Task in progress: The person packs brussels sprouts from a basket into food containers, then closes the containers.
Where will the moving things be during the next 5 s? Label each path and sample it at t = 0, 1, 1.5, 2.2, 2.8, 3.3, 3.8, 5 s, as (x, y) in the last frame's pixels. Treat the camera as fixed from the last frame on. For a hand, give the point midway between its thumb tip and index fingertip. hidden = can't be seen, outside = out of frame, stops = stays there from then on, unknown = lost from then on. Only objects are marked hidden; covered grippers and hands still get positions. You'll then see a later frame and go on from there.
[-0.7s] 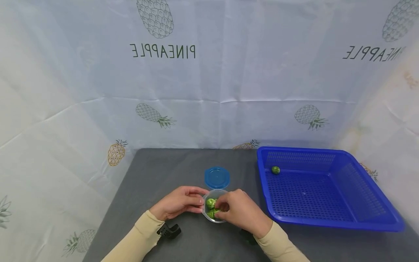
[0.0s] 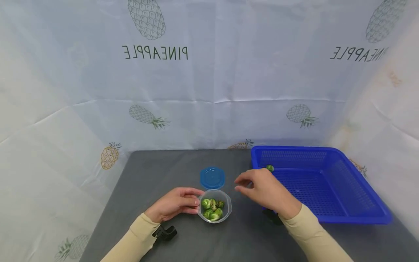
round green brussels sprout: (270, 168) (269, 168) (269, 168) (270, 168) (272, 167) (270, 165) (229, 184) (213, 202)
right hand: (235, 190) (273, 168) (272, 169) (272, 170) (274, 168) (272, 168) (231, 187) (221, 172)

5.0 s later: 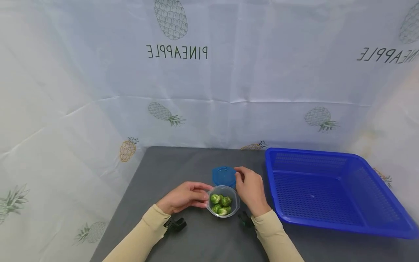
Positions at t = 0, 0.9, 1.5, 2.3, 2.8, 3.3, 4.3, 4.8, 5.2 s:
blue plastic container lid: (224, 177) (223, 176) (223, 170) (219, 186) (222, 196) stops
left hand: (210, 195) (212, 176) (211, 170) (203, 181) (207, 188) (208, 190) (209, 195) stops
right hand: (235, 172) (237, 177) (237, 170) (234, 186) (236, 188) (236, 193) (234, 194) stops

